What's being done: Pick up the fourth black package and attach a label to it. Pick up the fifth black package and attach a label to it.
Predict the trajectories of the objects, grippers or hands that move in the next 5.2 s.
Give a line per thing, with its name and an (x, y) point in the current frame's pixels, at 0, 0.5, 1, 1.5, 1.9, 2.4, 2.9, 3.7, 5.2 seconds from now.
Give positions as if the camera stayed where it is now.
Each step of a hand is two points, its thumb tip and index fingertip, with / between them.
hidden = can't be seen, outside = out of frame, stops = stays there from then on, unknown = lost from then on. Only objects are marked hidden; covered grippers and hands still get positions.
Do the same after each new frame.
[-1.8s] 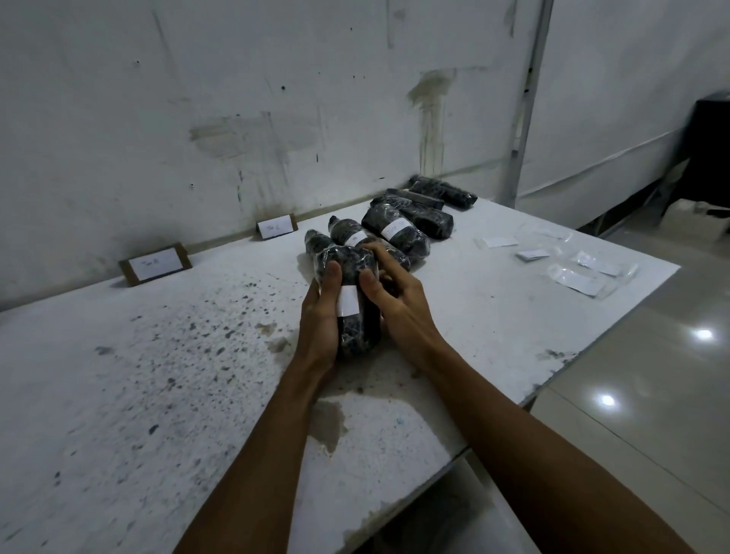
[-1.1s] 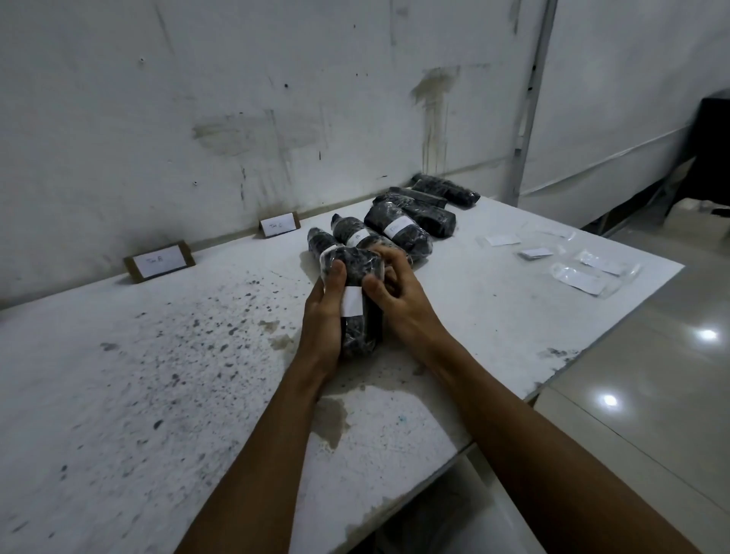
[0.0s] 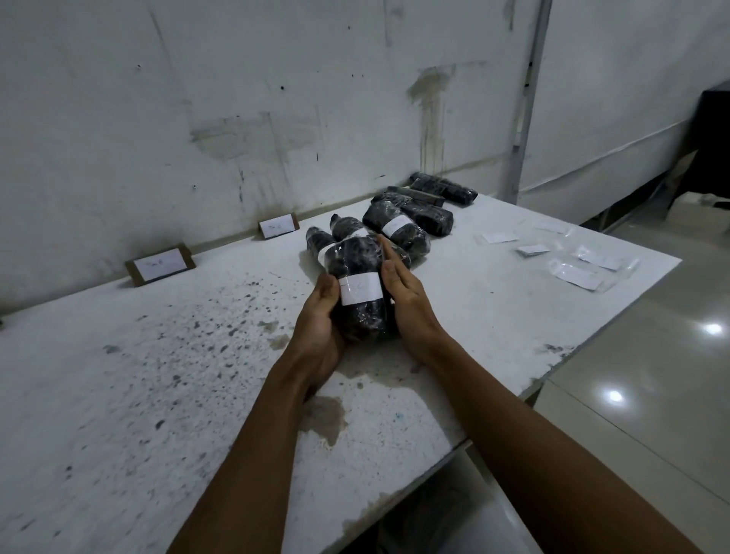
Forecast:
thick black wrapped package: (360, 289) (368, 285) (363, 283) (363, 283) (360, 284) (352, 290) (347, 282) (465, 219) (444, 254)
left hand: (336, 275)/(353, 263) (375, 308)/(337, 250) (378, 293)/(329, 244) (348, 270)/(328, 241) (343, 271)/(330, 248) (347, 274)/(324, 252) (326, 265)/(322, 251) (310, 277)/(305, 264) (342, 214)/(340, 204)
right hand: (383, 262)/(379, 238) (397, 259)/(374, 252) (393, 260)/(374, 253) (390, 260)/(377, 249) (388, 260)/(377, 245) (379, 266)/(375, 242) (369, 273)/(372, 245) (459, 230)/(487, 224) (501, 236)/(489, 225)

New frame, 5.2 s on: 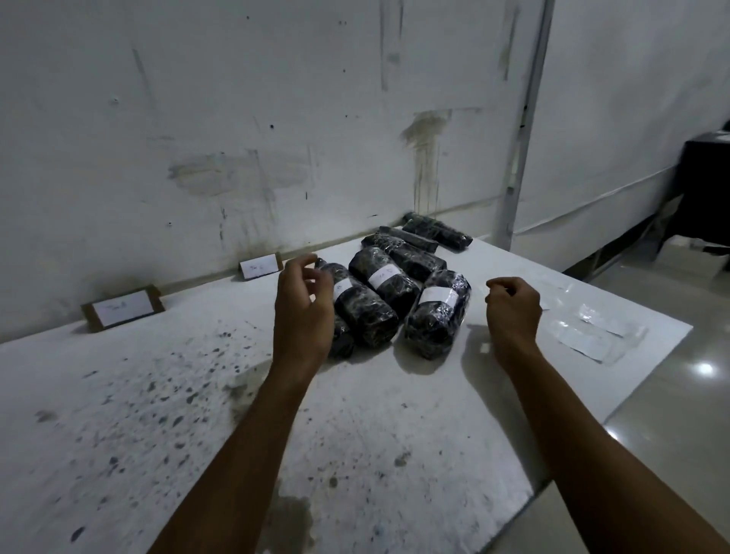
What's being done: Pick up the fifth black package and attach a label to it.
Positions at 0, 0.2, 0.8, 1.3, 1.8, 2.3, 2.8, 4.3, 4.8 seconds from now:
boxy black wrapped package: (416, 262) (416, 262) (412, 260) (449, 213) (397, 243) (390, 234) (376, 223) (369, 216) (382, 231)
white taped "Tim B" label: (493, 289) (493, 289) (493, 289) (493, 289) (493, 289) (493, 289) (493, 289) (508, 259) (508, 236)
left hand: (323, 269)/(321, 257) (369, 258)/(367, 248) (376, 281)/(368, 281) (384, 247)/(394, 248) (393, 246)/(396, 247) (382, 238)/(385, 239) (368, 224)/(374, 228) (360, 220)/(371, 222) (370, 230)/(384, 238)
right hand: (498, 293)/(485, 281) (489, 273)/(477, 266) (437, 258)/(441, 269) (483, 221)/(475, 229) (441, 242)/(434, 240) (499, 283)/(466, 264) (483, 299)/(466, 274) (521, 243)/(518, 244) (522, 214)/(526, 212)

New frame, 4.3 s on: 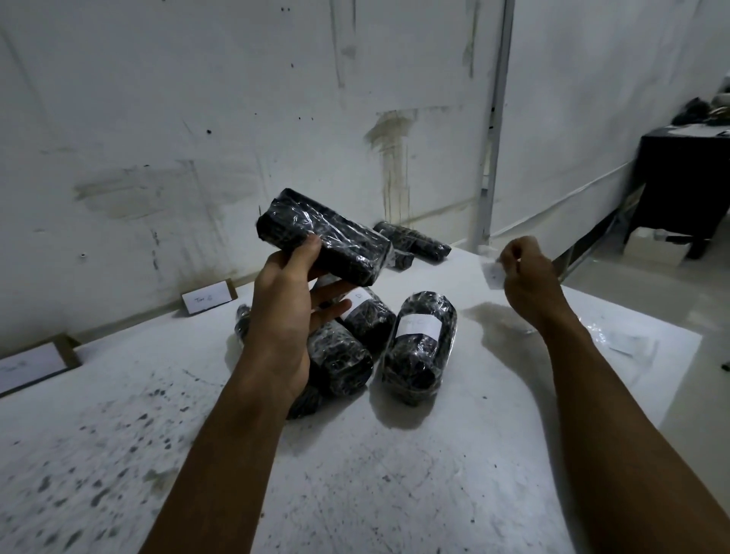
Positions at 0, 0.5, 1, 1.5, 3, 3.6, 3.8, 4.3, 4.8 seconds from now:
boxy black wrapped package: (324, 236) (342, 255) (287, 263) (249, 255) (223, 239) (214, 250) (212, 247) (209, 256) (207, 241)
white taped "Tim B" label: (494, 271) (492, 245) (391, 180) (314, 228) (241, 225) (250, 186) (242, 185) (220, 201) (219, 215)
left hand: (314, 241)/(330, 242) (328, 253)/(347, 262) (273, 241)/(319, 257) (198, 200)/(278, 221) (181, 221)/(232, 203) (170, 213)/(225, 212) (178, 222)/(222, 212) (153, 218)/(218, 209) (165, 212)/(199, 190)
right hand: (507, 252)/(504, 254) (507, 220)/(512, 217) (384, 142)/(381, 120) (295, 201)/(291, 168) (232, 192)/(248, 172) (257, 185)/(242, 140) (248, 186)/(240, 139) (222, 200)/(222, 147) (212, 208)/(230, 174)

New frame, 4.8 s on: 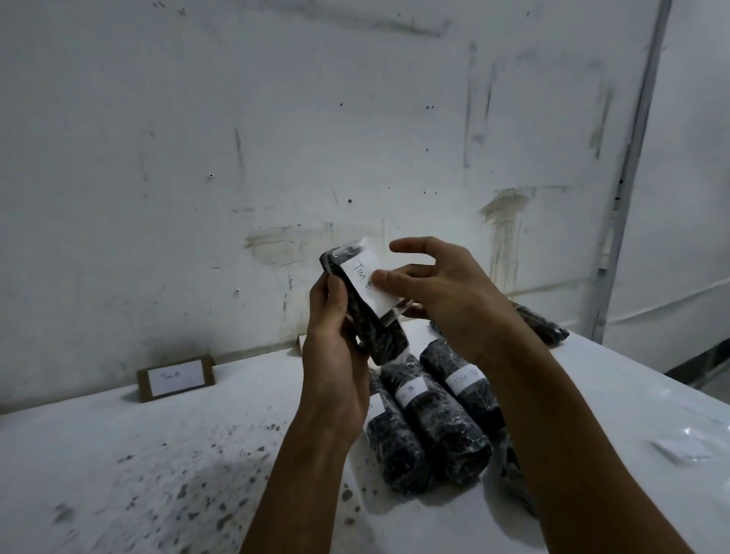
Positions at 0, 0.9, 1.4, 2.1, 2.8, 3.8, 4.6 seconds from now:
boxy black wrapped package: (363, 304) (354, 315) (345, 317) (326, 317) (338, 299) (325, 292) (337, 299)
white taped "Tim B" label: (372, 281) (354, 307) (345, 306) (329, 311) (338, 298) (323, 291) (342, 300)
left hand: (341, 277)/(361, 259) (354, 282)/(345, 268) (348, 277)/(339, 272) (311, 277)/(328, 281) (314, 282)/(311, 267) (320, 273)/(291, 257) (334, 284)/(307, 266)
right hand: (374, 276)/(386, 247) (352, 296)/(373, 261) (344, 298)/(364, 272) (343, 324)/(354, 297) (369, 269)/(354, 268) (357, 271)/(351, 232) (351, 259)/(373, 234)

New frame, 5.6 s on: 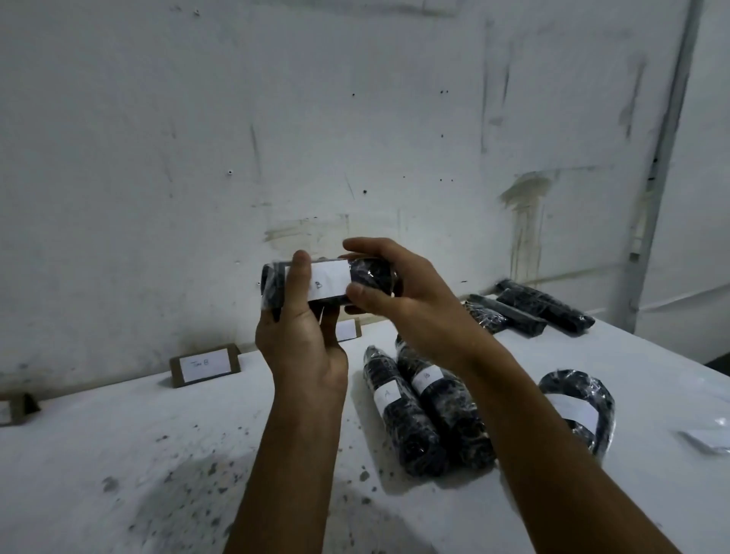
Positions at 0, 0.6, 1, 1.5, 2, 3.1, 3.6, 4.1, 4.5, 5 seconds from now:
boxy black wrapped package: (328, 282) (332, 276) (326, 280) (325, 284) (366, 269) (387, 263) (382, 275) (384, 266) (358, 272) (358, 297)
white taped "Tim B" label: (321, 280) (327, 273) (322, 278) (316, 283) (357, 272) (387, 264) (385, 272) (384, 265) (352, 271) (349, 297)
left hand: (307, 259)/(303, 260) (316, 249)/(304, 252) (293, 250)/(249, 240) (263, 249)/(265, 232) (306, 235)/(301, 201) (345, 257)/(340, 215) (346, 277)/(327, 227) (337, 262)/(343, 227) (301, 250)/(317, 243) (303, 265)/(323, 268)
right hand: (351, 289)/(348, 243) (350, 306)/(346, 248) (349, 296)/(340, 255) (351, 302)/(340, 259) (386, 281)/(370, 241) (414, 279)/(392, 242) (407, 295)/(377, 265) (410, 284)/(386, 248) (380, 289)/(368, 250) (381, 308)/(368, 278)

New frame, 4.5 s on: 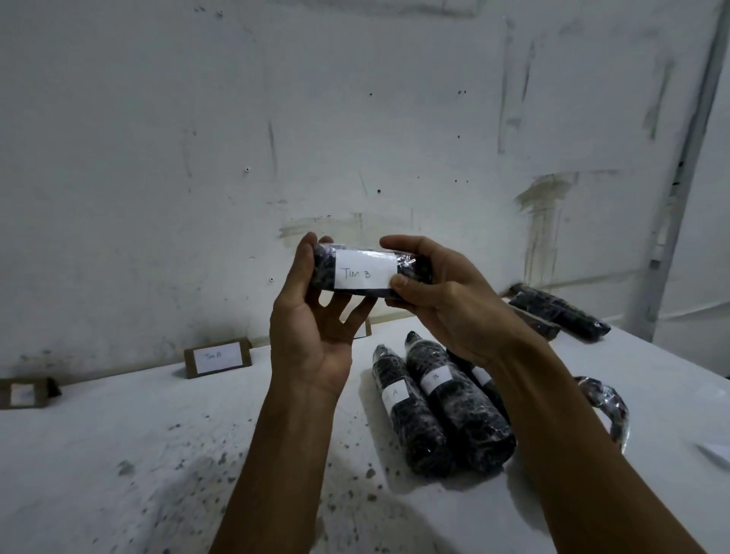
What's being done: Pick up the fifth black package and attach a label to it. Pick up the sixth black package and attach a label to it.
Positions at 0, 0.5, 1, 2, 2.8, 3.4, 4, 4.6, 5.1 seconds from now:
boxy black wrapped package: (371, 271) (370, 296) (479, 329) (468, 355) stops
white taped "Tim B" label: (365, 270) (362, 295) (470, 312) (458, 350) stops
long flat black wrapped package: (558, 312) (558, 312) (558, 312) (558, 312) (560, 304) (646, 265) outside (597, 541) (582, 537)
left hand: (315, 247)/(331, 241) (317, 262)/(337, 266) (441, 315)/(426, 311) (460, 353)/(455, 340) (489, 307)/(494, 305) (556, 304)/(565, 303) outside outside/(574, 540) (542, 539)/(569, 535)
right hand: (392, 288)/(381, 249) (393, 307)/(380, 277) (475, 325)/(488, 333) (614, 333)/(608, 337) (566, 331)/(584, 330) (693, 287)/(675, 300) outside outside outside

